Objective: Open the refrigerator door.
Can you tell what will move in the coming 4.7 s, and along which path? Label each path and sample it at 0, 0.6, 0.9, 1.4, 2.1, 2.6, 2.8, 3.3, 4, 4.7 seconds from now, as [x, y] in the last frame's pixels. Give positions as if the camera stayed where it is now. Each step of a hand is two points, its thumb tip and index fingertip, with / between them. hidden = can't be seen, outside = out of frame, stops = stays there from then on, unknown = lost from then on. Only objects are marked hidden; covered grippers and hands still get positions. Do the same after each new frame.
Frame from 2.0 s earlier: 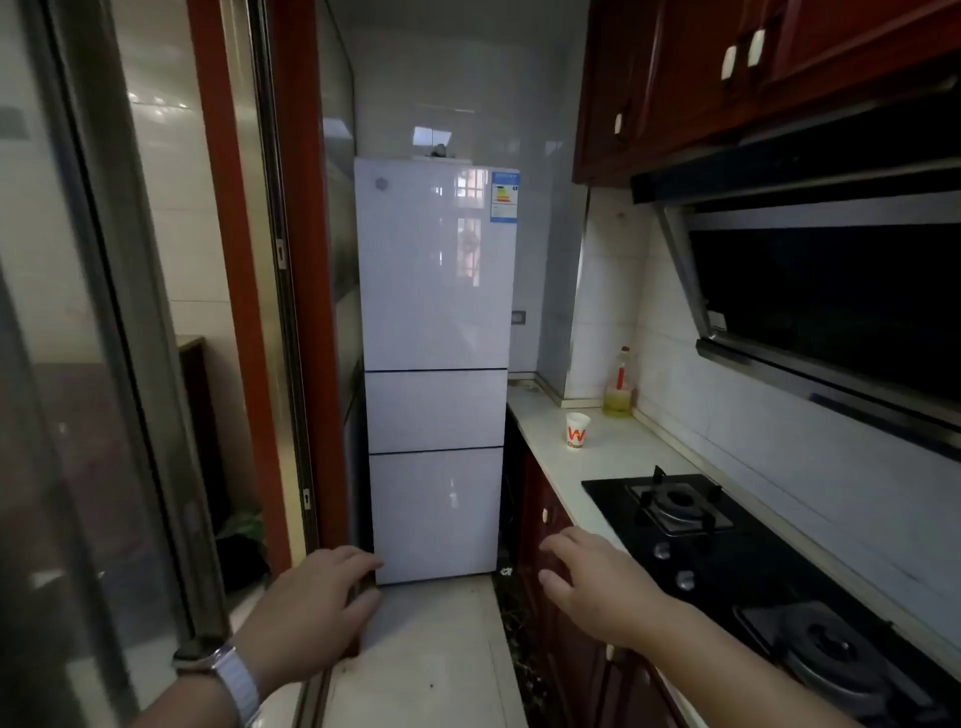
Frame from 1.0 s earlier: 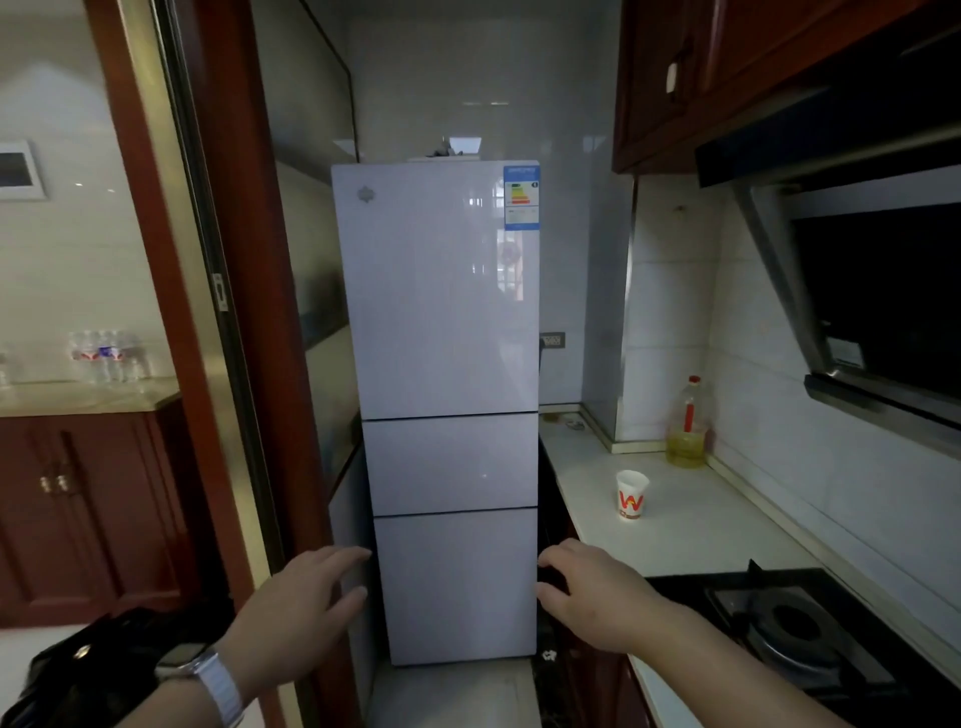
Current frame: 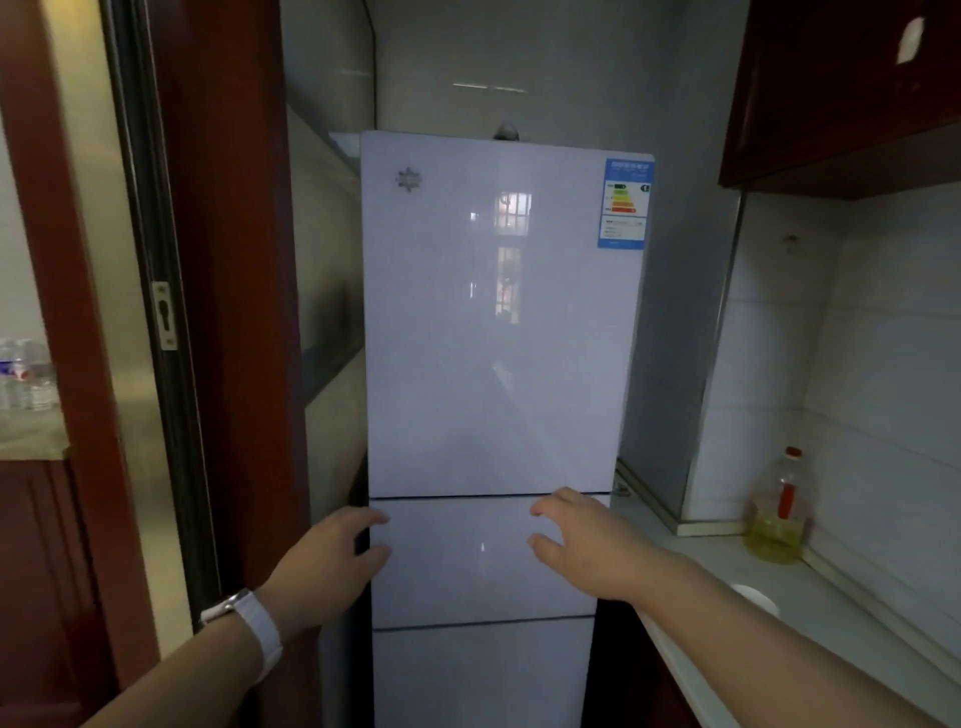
white upper refrigerator door: [502, 320] [502, 320] [502, 320] [515, 311] [514, 312] [510, 312] [509, 317] [514, 336] [577, 354] [758, 354]
left hand: [389, 543]/[386, 512] [413, 407]/[405, 397] [396, 373]/[365, 372] [394, 361]/[373, 361] [399, 361]/[383, 374] [388, 391]/[380, 390] [382, 374]/[386, 372] [415, 389]/[404, 375] [544, 431]/[537, 385] [806, 490]/[774, 404]
right hand: [527, 530]/[528, 500] [494, 413]/[483, 387] [467, 405]/[459, 390] [445, 403]/[430, 374] [444, 401]/[424, 370] [449, 421]/[431, 384] [451, 417]/[438, 383] [471, 470]/[453, 417] [588, 479]/[615, 406] [830, 528]/[900, 460]

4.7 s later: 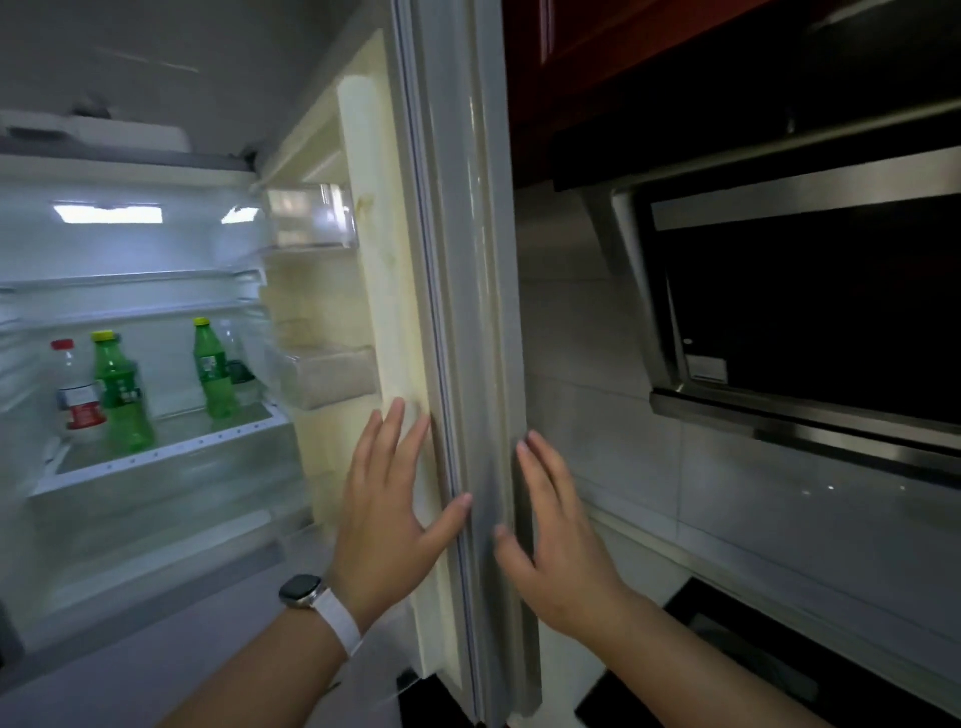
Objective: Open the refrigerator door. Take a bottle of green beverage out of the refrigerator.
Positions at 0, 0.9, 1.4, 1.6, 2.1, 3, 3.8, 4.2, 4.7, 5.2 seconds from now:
white upper refrigerator door: [398, 360] [404, 325] [395, 327] [306, 377] stops
left hand: [465, 494]/[422, 411] [539, 454]/[527, 402] [539, 456]/[537, 403] [504, 482]/[498, 437] [286, 571]/[267, 538] [72, 549]/[67, 529] [111, 422]/[108, 419] [116, 390]/[91, 383] [139, 392]/[116, 385] [140, 392]/[120, 382]
right hand: [491, 523]/[522, 439] [565, 469]/[589, 414] [572, 474]/[586, 418] [552, 475]/[546, 441] [364, 522]/[358, 503] [195, 502]/[205, 485] [155, 435]/[164, 430] [143, 416]/[147, 418] [134, 421]/[132, 422] [136, 421]/[134, 427]

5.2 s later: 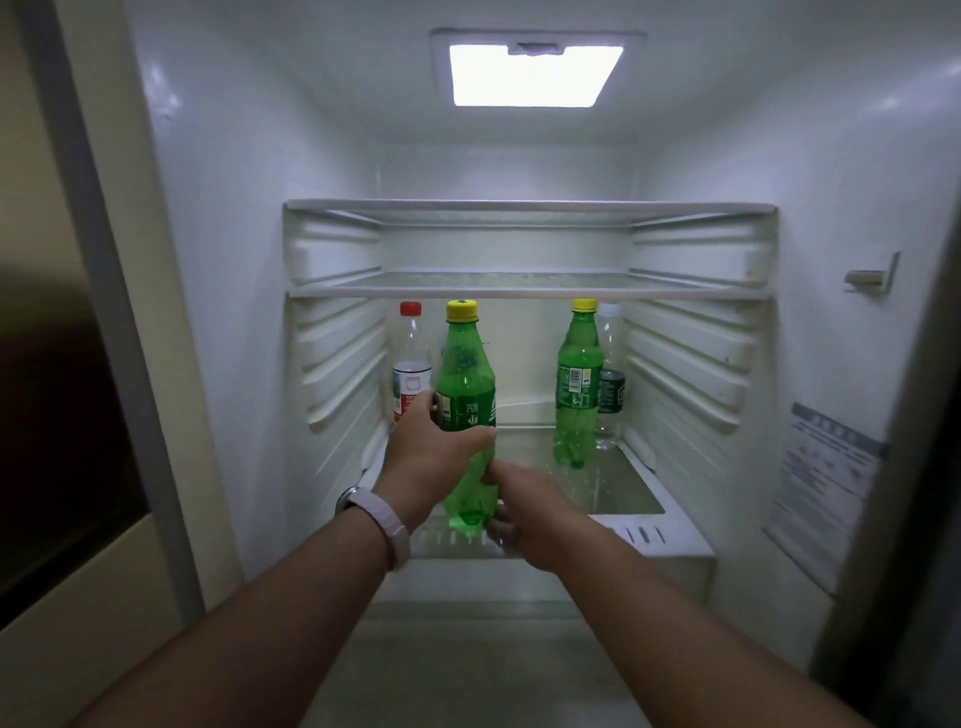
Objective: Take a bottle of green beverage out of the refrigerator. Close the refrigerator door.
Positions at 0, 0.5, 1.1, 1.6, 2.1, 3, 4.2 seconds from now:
white upper refrigerator door: [923, 555] [923, 555] [923, 555] [923, 555] [923, 555] [923, 555] outside
green soda bottle with yellow cap: [466, 416] [435, 444] [432, 543] hidden hidden hidden hidden
left hand: [494, 430]/[470, 402] [473, 485]/[448, 446] [460, 649]/[451, 569] unknown
right hand: [475, 475]/[469, 476] [455, 526]/[443, 522] outside/[442, 667] unknown

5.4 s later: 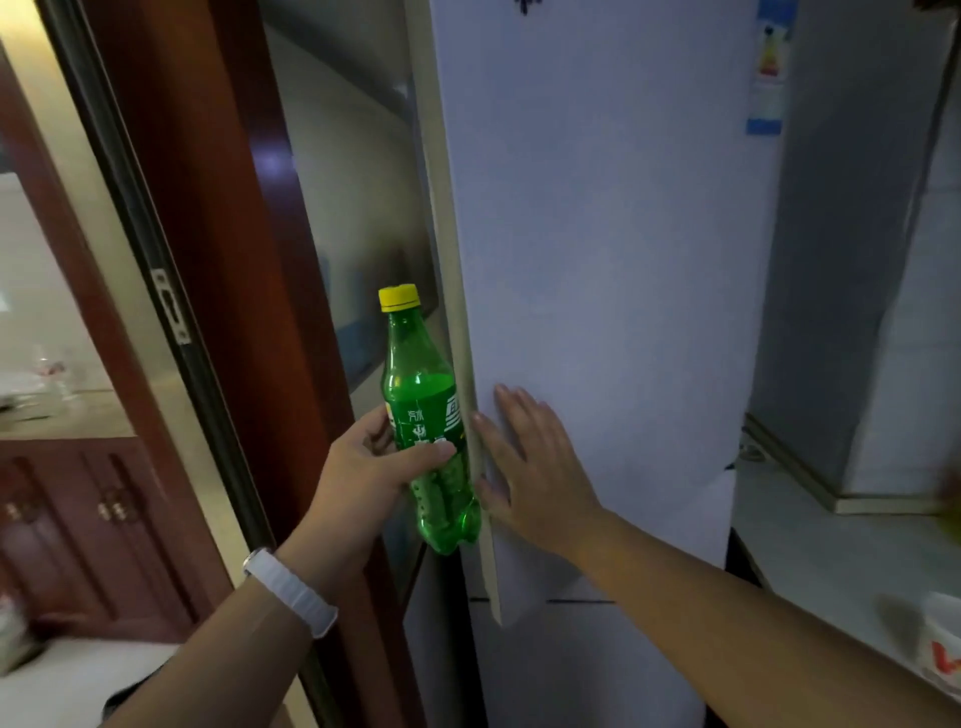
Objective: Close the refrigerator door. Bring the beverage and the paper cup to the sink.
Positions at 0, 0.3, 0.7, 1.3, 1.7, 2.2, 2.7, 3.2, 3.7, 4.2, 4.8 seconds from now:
white upper refrigerator door: [608, 255] [588, 259] [581, 238] [573, 232] [572, 232] [569, 250] stops
green soda bottle with yellow cap: [426, 423] [421, 385] [438, 371] [457, 364] [463, 355] [510, 360] [624, 395] [791, 456] [897, 517] [888, 554] [876, 571]
white paper cup with red logo: [943, 642] [943, 642] [943, 642] [943, 642] [943, 642] [943, 642] [943, 642] [943, 642] [943, 642] [943, 642] outside
left hand: [450, 453]/[440, 410] [444, 411]/[432, 377] [460, 392]/[442, 363] [475, 382]/[460, 358] [478, 379]/[470, 351] [523, 385]/[514, 354] [633, 425]/[630, 395] [801, 486]/[798, 454] [914, 547]/[909, 523] [899, 579]/[900, 558] [881, 594]/[887, 574]
right hand: [479, 470]/[478, 407] [475, 438]/[467, 388] [510, 408]/[492, 368] [516, 394]/[495, 362] [522, 385]/[499, 362] [534, 428]/[532, 412] [633, 458]/[626, 450] [794, 511]/[783, 507] [896, 583]/[882, 571] [883, 614]/[873, 609] [932, 670]/outside

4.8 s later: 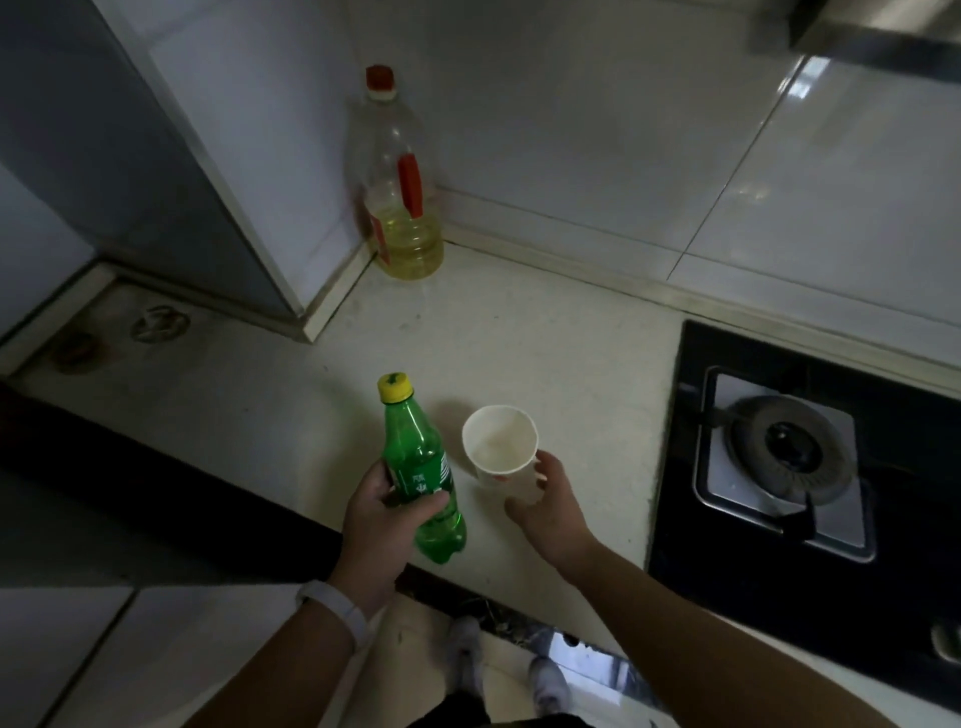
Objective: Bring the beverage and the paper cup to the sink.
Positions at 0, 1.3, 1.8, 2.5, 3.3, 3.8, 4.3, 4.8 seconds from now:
green soda bottle with yellow cap: [419, 471] [597, 438] outside outside outside hidden hidden hidden
white paper cup with red logo: [502, 449] [739, 504] outside hidden hidden hidden hidden hidden
left hand: [444, 500]/[429, 463] [611, 482]/[607, 432] outside outside unknown
right hand: [507, 505]/[529, 455] [672, 523]/[740, 484] outside unknown

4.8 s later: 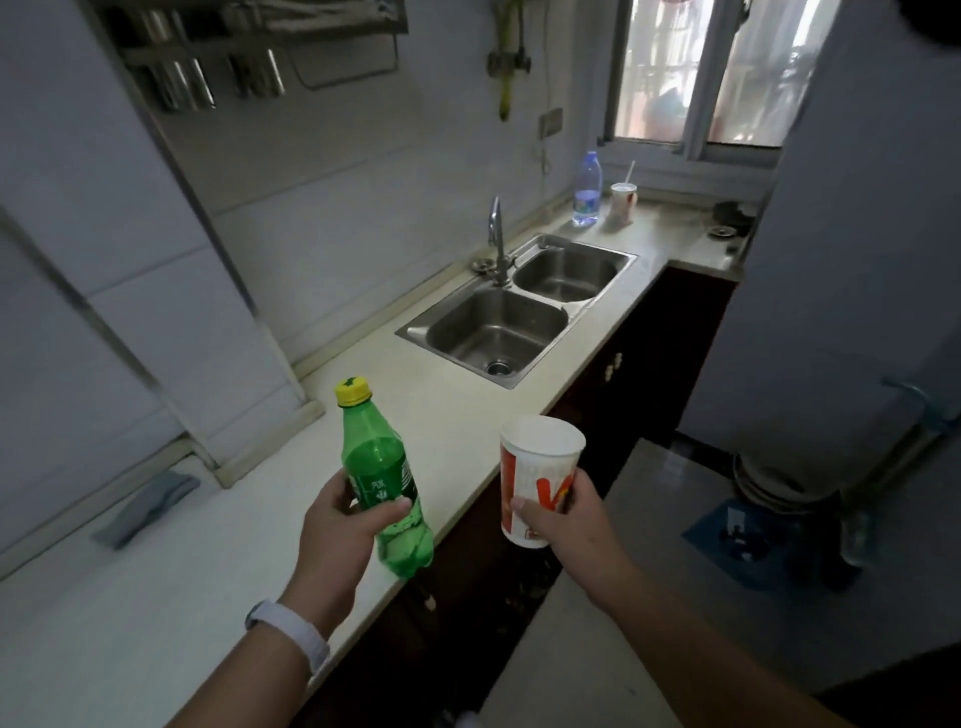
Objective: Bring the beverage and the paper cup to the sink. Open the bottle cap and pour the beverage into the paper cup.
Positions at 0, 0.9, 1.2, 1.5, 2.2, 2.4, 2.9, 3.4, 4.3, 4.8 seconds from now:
green soda bottle with yellow cap: [383, 479] [313, 402] [292, 405] [298, 402] [316, 409] [310, 391] [284, 364] [278, 362] [302, 364] [305, 365]
white paper cup with red logo: [538, 477] [405, 359] [378, 369] [379, 382] [387, 399] stops
left hand: [407, 505]/[386, 462] [336, 411]/[316, 395] [318, 409]/[291, 399] [326, 409]/[296, 397] [344, 416]/[315, 404] [338, 395]/[306, 388] [310, 376]/[278, 353] [303, 378]/[278, 359] [325, 383]/[300, 353] [329, 387]/[303, 358]
right hand: [512, 506]/[539, 470] [404, 395]/[411, 370] [385, 407]/[381, 379] [391, 415]/[383, 390] [404, 428]/[392, 404] [419, 406]/[412, 396] [326, 301]/[316, 304] [255, 311]/[269, 313] [274, 313]/[286, 310] [283, 310]/[294, 305]

